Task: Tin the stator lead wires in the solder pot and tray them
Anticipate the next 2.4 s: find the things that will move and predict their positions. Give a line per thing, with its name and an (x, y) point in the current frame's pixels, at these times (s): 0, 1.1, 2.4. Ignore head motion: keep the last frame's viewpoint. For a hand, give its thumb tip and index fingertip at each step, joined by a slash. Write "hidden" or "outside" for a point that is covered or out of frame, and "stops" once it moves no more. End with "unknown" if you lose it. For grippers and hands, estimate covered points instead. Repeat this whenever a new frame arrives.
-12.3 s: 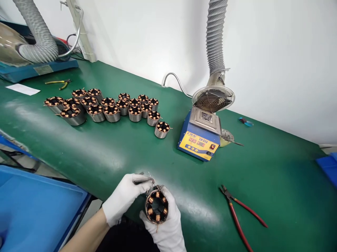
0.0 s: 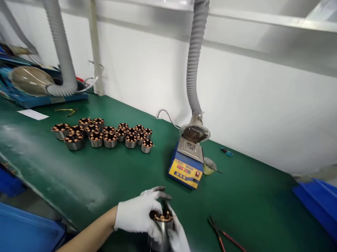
copper-wound steel stator: (162, 225) (165, 245) (154, 237)
left hand: (163, 245)/(161, 226) (156, 186)/(155, 192) (169, 209)/(168, 213)
right hand: (170, 227)/(170, 208) (174, 229)/(151, 225) (137, 242)/(168, 216)

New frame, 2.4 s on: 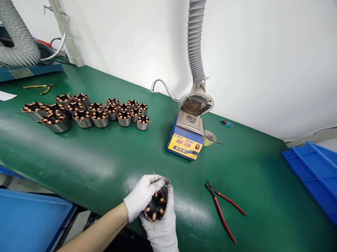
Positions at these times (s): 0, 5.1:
copper-wound steel stator: (156, 204) (191, 165)
left hand: (169, 182)/(168, 184) (184, 189)/(188, 182)
right hand: (141, 208)/(168, 186) (194, 167)/(201, 151)

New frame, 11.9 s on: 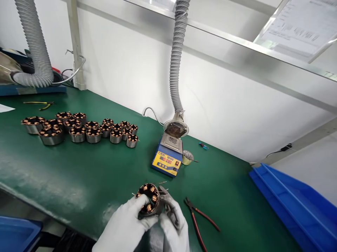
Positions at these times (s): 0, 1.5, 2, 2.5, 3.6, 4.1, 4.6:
copper-wound steel stator: (148, 200) hidden outside hidden hidden hidden hidden
copper-wound steel stator: (52, 134) (52, 134) (52, 134) (76, 165) (149, 218) (148, 217) (153, 216)

